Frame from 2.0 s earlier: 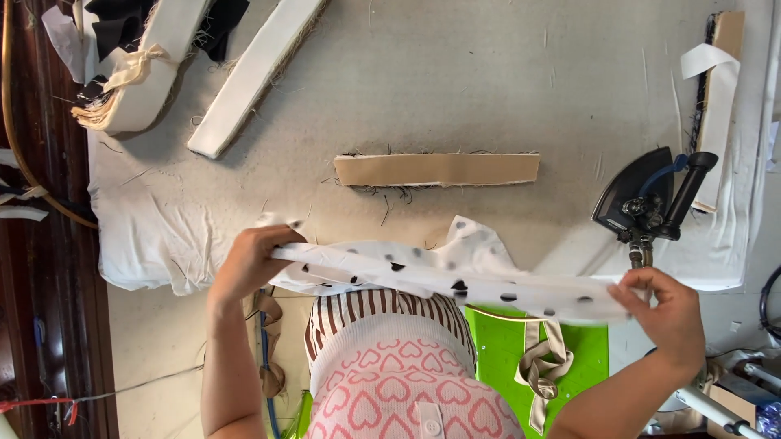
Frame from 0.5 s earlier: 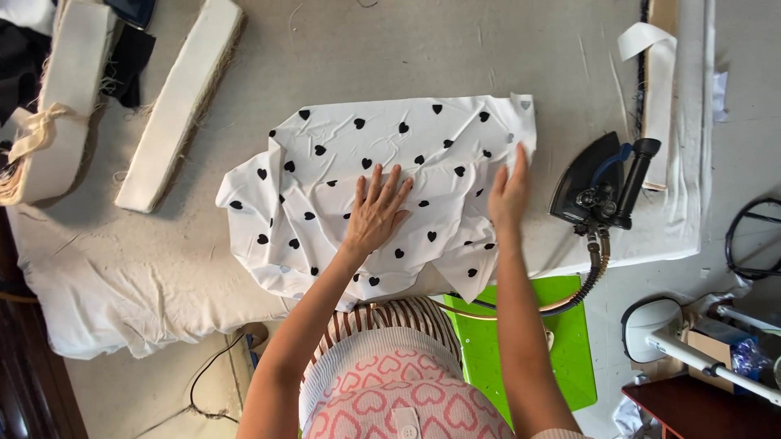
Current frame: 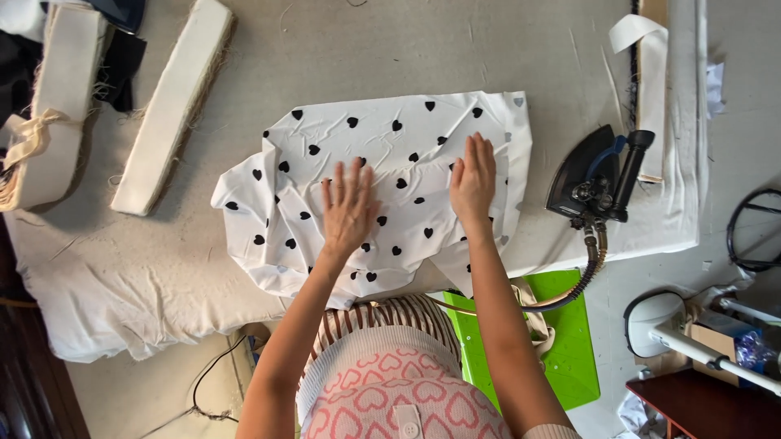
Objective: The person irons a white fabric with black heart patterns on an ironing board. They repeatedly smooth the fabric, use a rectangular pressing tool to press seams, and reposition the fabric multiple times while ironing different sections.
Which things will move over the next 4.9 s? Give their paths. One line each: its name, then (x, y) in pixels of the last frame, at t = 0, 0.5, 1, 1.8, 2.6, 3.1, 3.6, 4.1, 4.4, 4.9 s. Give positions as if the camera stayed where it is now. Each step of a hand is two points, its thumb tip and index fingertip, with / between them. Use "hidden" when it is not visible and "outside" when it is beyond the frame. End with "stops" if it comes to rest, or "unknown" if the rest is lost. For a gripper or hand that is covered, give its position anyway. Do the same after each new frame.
black steam iron: (593, 178) (593, 178) (595, 178) (474, 151) (461, 169) (463, 169) (465, 159) (400, 174) stops
left hand: (379, 201)/(370, 168) (338, 199)/(321, 171) (267, 244)/(242, 216) (188, 285)/(159, 274) (192, 273)/(156, 266) (191, 272)/(155, 265) (199, 284)/(159, 278) (175, 278)/(151, 256) (177, 278)/(149, 255) (179, 284)/(156, 260)
right hand: (458, 160)/(468, 139) (440, 163)/(451, 140) (628, 167)/(624, 176) (472, 158)/(494, 150) (460, 188)/(483, 173) (463, 185)/(488, 170) (453, 179)/(479, 177) (386, 194)/(415, 172) (387, 202)/(415, 185) (394, 203)/(419, 182)

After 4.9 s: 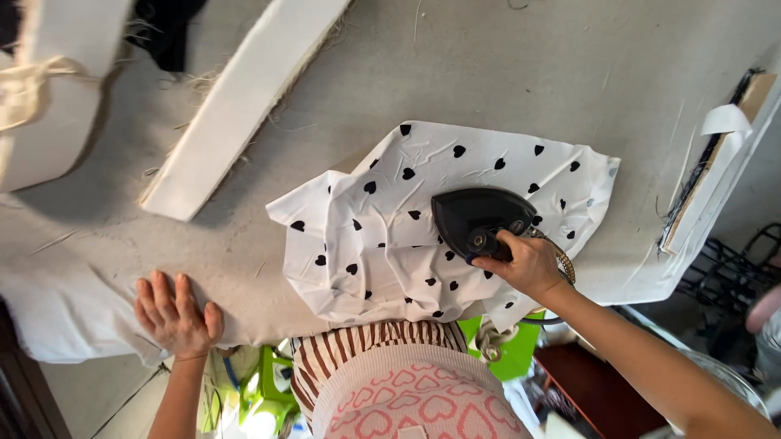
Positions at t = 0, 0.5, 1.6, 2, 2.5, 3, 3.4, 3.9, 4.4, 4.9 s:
black steam iron: (482, 223) (446, 245) (394, 231) (393, 227) (395, 229) (423, 237) (386, 234) (385, 227) (392, 232) (460, 221)
right hand: (477, 264)/(500, 241) (444, 276)/(475, 265) (386, 292)/(414, 260) (386, 290)/(415, 259) (391, 284)/(417, 251) (418, 254)/(457, 246) (380, 261)/(419, 241) (381, 258)/(416, 239) (389, 252)/(422, 223) (456, 247)/(488, 230)

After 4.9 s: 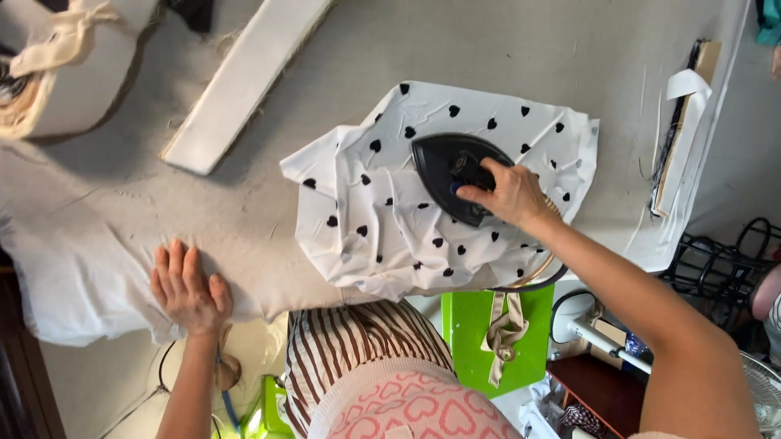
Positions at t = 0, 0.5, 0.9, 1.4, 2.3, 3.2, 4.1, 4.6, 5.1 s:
black steam iron: (459, 174) (459, 170) (463, 173) (504, 173) (517, 167) (542, 167) (587, 169) (547, 172) (539, 172)
left hand: (218, 276)/(195, 248) (218, 270)/(192, 248) (222, 271)/(193, 248) (227, 266)/(192, 245) (229, 277)/(194, 249) (236, 272)/(191, 249) (237, 277)/(195, 248) (246, 273)/(204, 244) unknown
right hand: (458, 196)/(485, 182) (457, 201)/(479, 180) (458, 204)/(479, 181) (505, 193)/(520, 169) (530, 174)/(530, 164) (557, 169)/(557, 172) (611, 172)/(599, 182) (550, 174)/(556, 171) (549, 188)/(560, 181)

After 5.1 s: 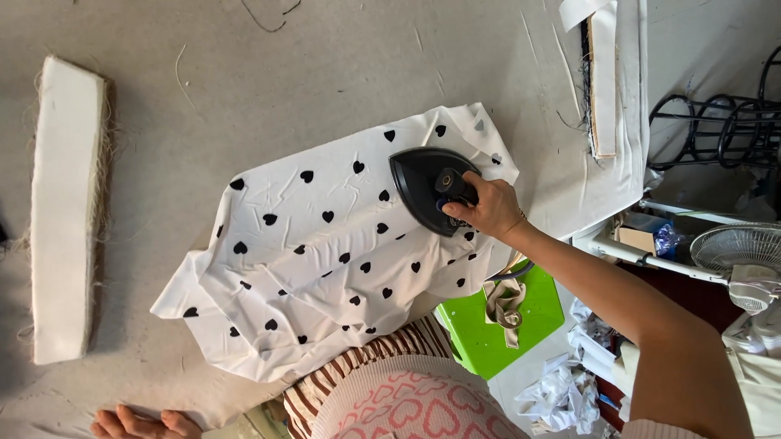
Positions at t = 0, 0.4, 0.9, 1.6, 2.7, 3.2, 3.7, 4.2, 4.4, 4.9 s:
black steam iron: (436, 189) (448, 187) (391, 209) (394, 216) (307, 258) (280, 270) (280, 277) (531, 205) (565, 184) (571, 180)
right hand: (447, 208)/(465, 187) (454, 203)/(468, 184) (388, 250)/(407, 209) (382, 247)/(407, 211) (291, 300)/(325, 278) (271, 333)/(297, 284) (273, 336)/(299, 283) (549, 205)/(543, 204) (594, 171)/(584, 185) (487, 228)/(531, 198)

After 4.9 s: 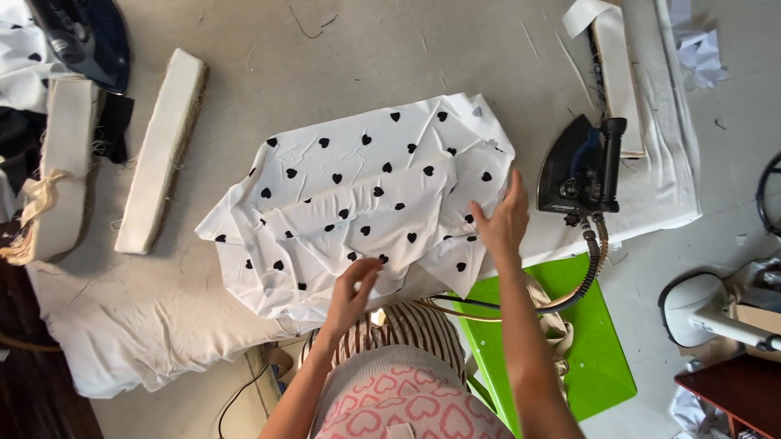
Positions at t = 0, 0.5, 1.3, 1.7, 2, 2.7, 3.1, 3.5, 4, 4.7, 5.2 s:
white fabric with black hearts: (364, 207) (346, 206) (313, 218) (280, 246) (297, 231) (94, 359) (113, 343) stops
tan and black stack of fabric strips: hidden hidden (404, 183) (374, 192) (379, 189) (354, 199) (345, 204) (325, 205) (291, 189) (250, 234) (186, 281)
left hand: (376, 270)/(381, 260) (382, 213)/(397, 205) (304, 253)/(295, 252) (297, 310)/(267, 297) (324, 273)/(314, 262) (46, 431)/outside (260, 252)/(253, 224) (285, 226)/(289, 213) (270, 223)/(280, 206) (233, 229)/(221, 217) (165, 228)/(140, 230)
right hand: (476, 200)/(518, 169) (439, 211)/(441, 204) (452, 201)/(438, 174) (459, 192)/(443, 171) (465, 185)/(448, 168) (452, 193)/(447, 166) (445, 193)/(439, 170) (444, 189)/(437, 172) (432, 167)/(428, 154) (422, 176)/(429, 155) (413, 231)/(411, 223)

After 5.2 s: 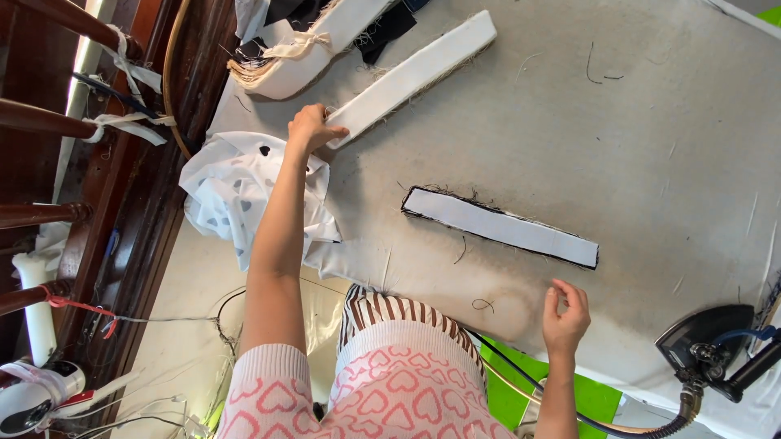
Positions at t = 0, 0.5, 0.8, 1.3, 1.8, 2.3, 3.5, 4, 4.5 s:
white stack of fabric strips: (409, 77) (440, 104) (454, 153) (485, 194) (534, 240) (509, 228) (503, 228) (508, 227) (464, 165)
left hand: (349, 134)/(326, 120) (429, 162)/(431, 168) (475, 207)/(473, 217) (453, 138)/(467, 154) (448, 199)/(444, 191) (428, 195)/(424, 184) (427, 207)/(418, 181) (437, 214)/(427, 190) (367, 184)/(361, 165)
right hand: (551, 291)/(555, 283) (479, 234)/(468, 222) (475, 216)/(476, 216) (534, 255)/(537, 248) (626, 271)/(628, 268) (601, 249)/(606, 246) (589, 242)/(600, 243) (568, 250)/(589, 251) (548, 156)/(561, 143)

